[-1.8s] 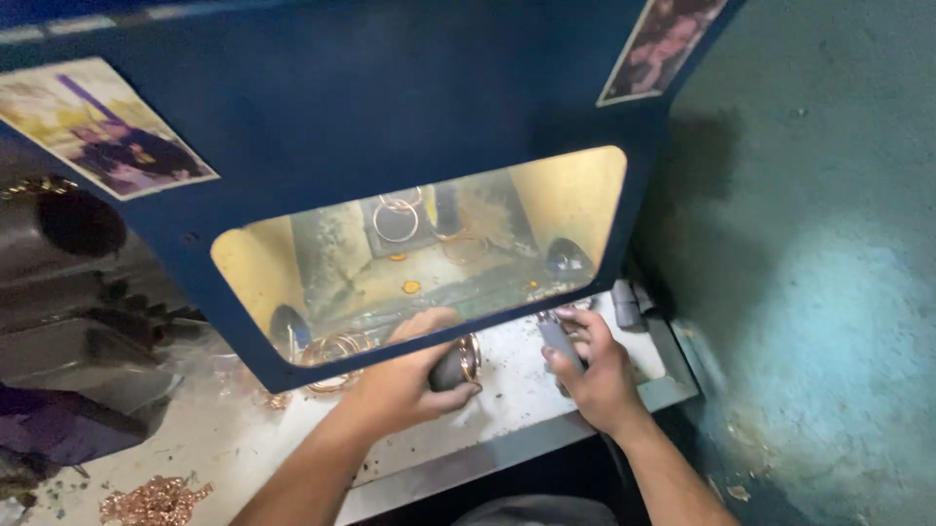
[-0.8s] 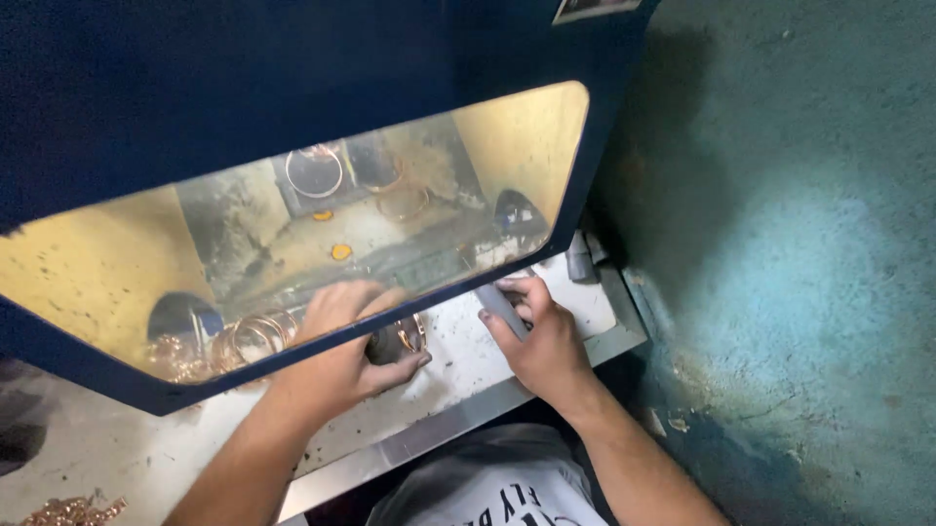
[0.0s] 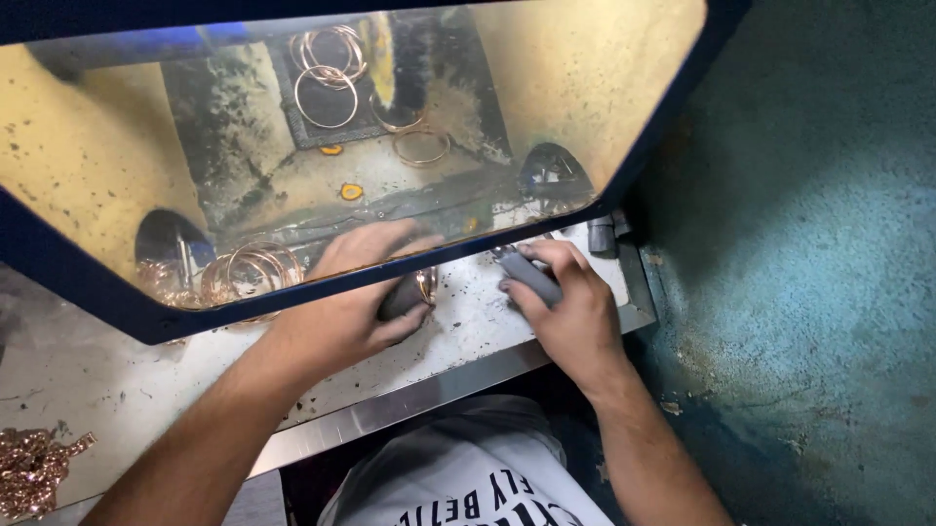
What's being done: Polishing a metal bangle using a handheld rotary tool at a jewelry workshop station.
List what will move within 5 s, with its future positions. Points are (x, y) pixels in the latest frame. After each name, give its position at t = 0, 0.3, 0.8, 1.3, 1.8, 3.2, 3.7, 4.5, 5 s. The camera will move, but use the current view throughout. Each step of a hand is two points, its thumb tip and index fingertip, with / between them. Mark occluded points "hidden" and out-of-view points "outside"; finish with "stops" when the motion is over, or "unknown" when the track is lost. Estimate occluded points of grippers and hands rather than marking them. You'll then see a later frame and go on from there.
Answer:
grey handheld rotary tool: (529, 276) (520, 293) (494, 279) (491, 293) (491, 284) (489, 295) (497, 290) (492, 293) (489, 290)
rose-gold bangle: (427, 283) (426, 293) (425, 295) (430, 302) (428, 299) (425, 300) (424, 301) (421, 308) (423, 308)
left hand: (426, 306)/(435, 239) (419, 304)/(445, 261) (429, 318)/(431, 260) (431, 321)/(437, 269) (427, 320)/(427, 269) (425, 310)/(430, 268) (428, 337)/(438, 273) (424, 324)/(432, 281) (425, 329)/(435, 280)
right hand: (509, 283)/(528, 250) (502, 293)/(516, 276) (465, 285)/(487, 263) (458, 302)/(478, 280) (457, 282)/(479, 266) (471, 300)/(480, 280) (468, 302)/(493, 274) (469, 296)/(478, 275) (456, 292)/(476, 272)

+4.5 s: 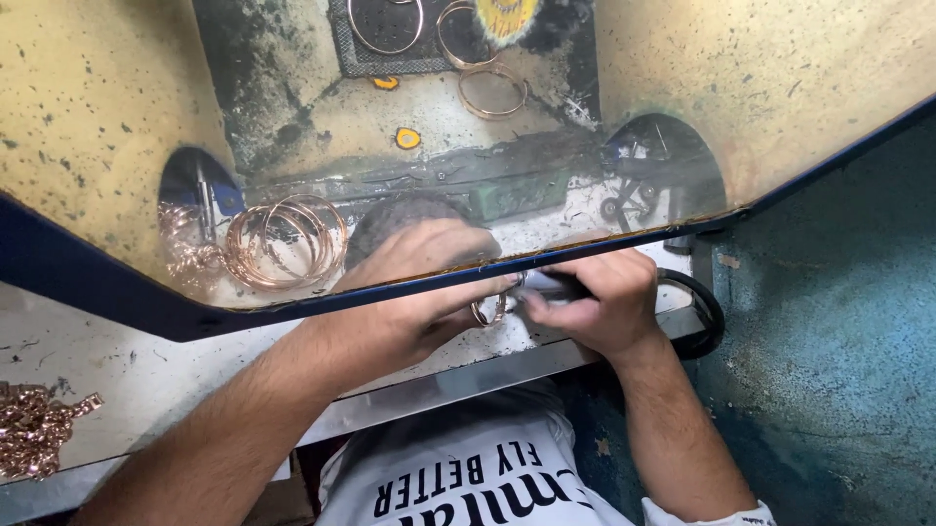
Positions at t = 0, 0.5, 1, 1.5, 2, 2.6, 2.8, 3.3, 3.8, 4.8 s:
grey handheld rotary tool: (556, 285) (557, 283) (556, 295) (556, 280) (623, 275) (565, 273) (569, 269) (575, 294) (550, 283) (549, 291)
rose-gold bangle: (488, 302) (489, 302) (489, 303) (490, 305) (486, 290) (492, 278) (496, 282) (486, 296) (487, 303) (487, 307)
left hand: (485, 318)/(511, 276) (484, 321)/(513, 275) (481, 324)/(515, 279) (487, 319)/(513, 276) (488, 318)/(499, 242) (498, 303)/(508, 221) (499, 313)/(506, 235) (490, 333)/(504, 270) (485, 323)/(515, 268) (485, 332)/(516, 279)
right hand: (528, 283)/(543, 261) (518, 280)/(544, 260) (523, 298)/(539, 271) (518, 280)/(547, 256) (576, 292)/(623, 257) (546, 273)/(575, 253) (549, 274)/(576, 247) (552, 296)/(575, 271) (528, 283)/(541, 257) (526, 295)/(538, 267)

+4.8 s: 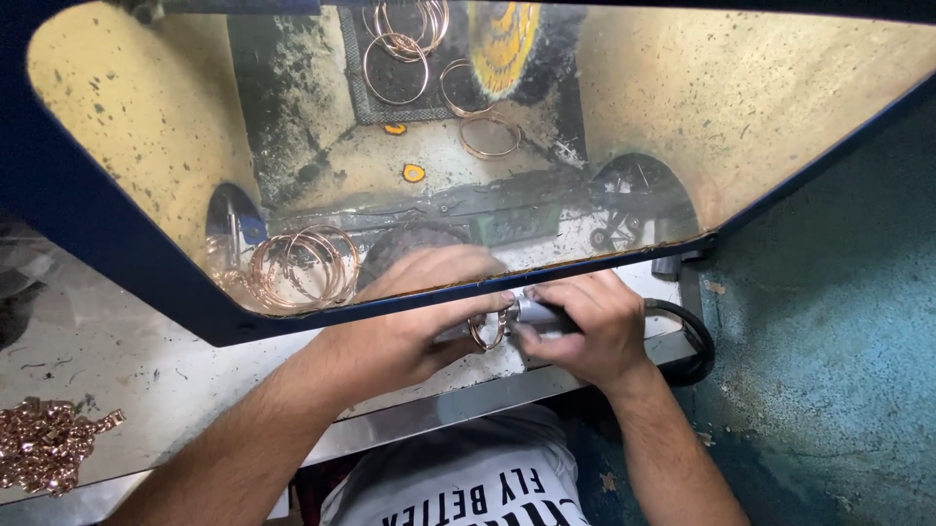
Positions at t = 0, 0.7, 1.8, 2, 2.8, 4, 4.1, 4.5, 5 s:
right hand: (524, 319)/(534, 292) (518, 323)/(536, 294) (524, 298)/(546, 278) (525, 315)/(533, 292) (522, 301)/(548, 283) (523, 318)/(531, 295) (524, 316)/(531, 295) (518, 314)/(532, 291) (517, 319)/(534, 298)

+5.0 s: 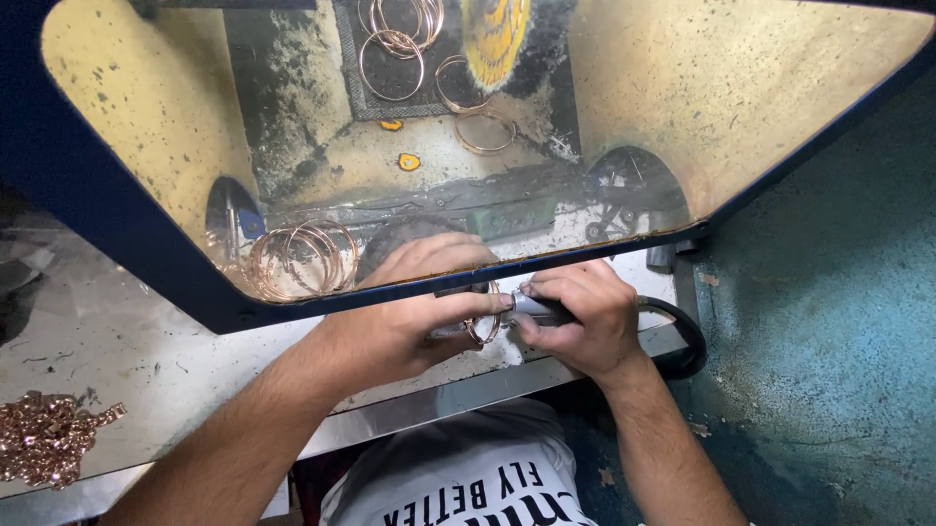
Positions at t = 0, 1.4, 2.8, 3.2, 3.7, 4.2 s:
grey handheld rotary tool: (543, 308) (537, 300) (537, 300) (586, 290) (557, 316) (537, 322)
left hand: (478, 352)/(504, 304) (483, 343)/(487, 273) (482, 343)/(497, 279) (490, 342)/(486, 258) (492, 328)/(493, 267) (470, 312)/(491, 268)
right hand: (514, 312)/(531, 292) (523, 305)/(527, 277) (520, 304)/(527, 277) (562, 291)/(589, 271) (496, 338)/(509, 293) (501, 331)/(509, 310)

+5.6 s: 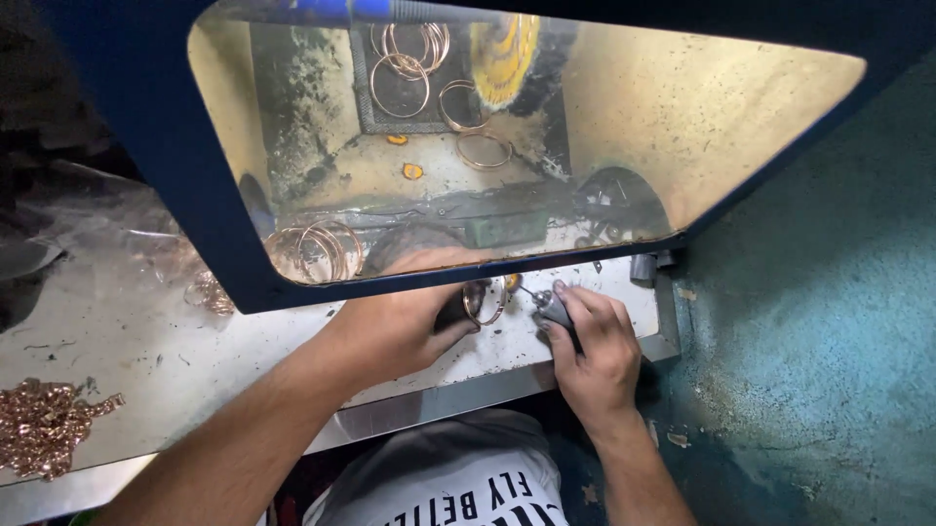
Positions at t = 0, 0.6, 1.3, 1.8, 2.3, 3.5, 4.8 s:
grey handheld rotary tool: (556, 313) (529, 305) (541, 305) (609, 319) (585, 343) (562, 348) (548, 317)
rose-gold bangle: (484, 300) (470, 311) (478, 312) (490, 357) (520, 341) (519, 327) (469, 307)
left hand: (476, 324)/(492, 273) (476, 327)/(499, 285) (471, 339)/(502, 288) (480, 394)/(522, 340) (485, 366)/(504, 337) (497, 362)/(500, 348) (454, 277)/(452, 274)
right hand: (548, 317)/(560, 294) (505, 311)/(521, 287) (520, 308)/(529, 287) (568, 318)/(583, 285) (536, 344)/(548, 341) (528, 354)/(560, 317) (522, 323)/(541, 301)

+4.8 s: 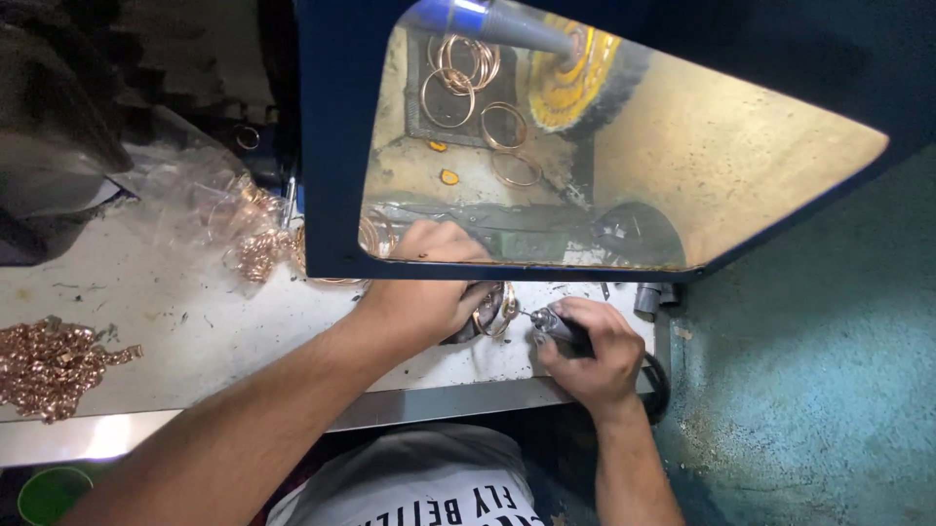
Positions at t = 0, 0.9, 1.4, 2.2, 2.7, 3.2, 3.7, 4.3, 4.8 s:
grey handheld rotary tool: (565, 330) (550, 322) (611, 317) (603, 319) (607, 320) (611, 320) (614, 320) (609, 319) (608, 313)
rose-gold bangle: (448, 98) (448, 98) (448, 98) (448, 98) (448, 98) (450, 97) (539, 167) (520, 257) (523, 305)
left hand: (484, 279)/(483, 276) (494, 283)/(488, 282) (498, 287)/(501, 283) (324, 267)/(283, 185) (427, 293)/(428, 297) (427, 131)/(436, 131) (535, 190)/(518, 194) (521, 252)/(512, 207) (504, 330)/(506, 253)
right hand: (539, 333)/(560, 314) (516, 324)/(538, 305) (584, 312)/(610, 304) (579, 311)/(609, 297) (582, 313)/(614, 299) (583, 311)/(619, 298) (585, 310)/(621, 298) (577, 307)/(610, 299) (581, 304)/(612, 296)

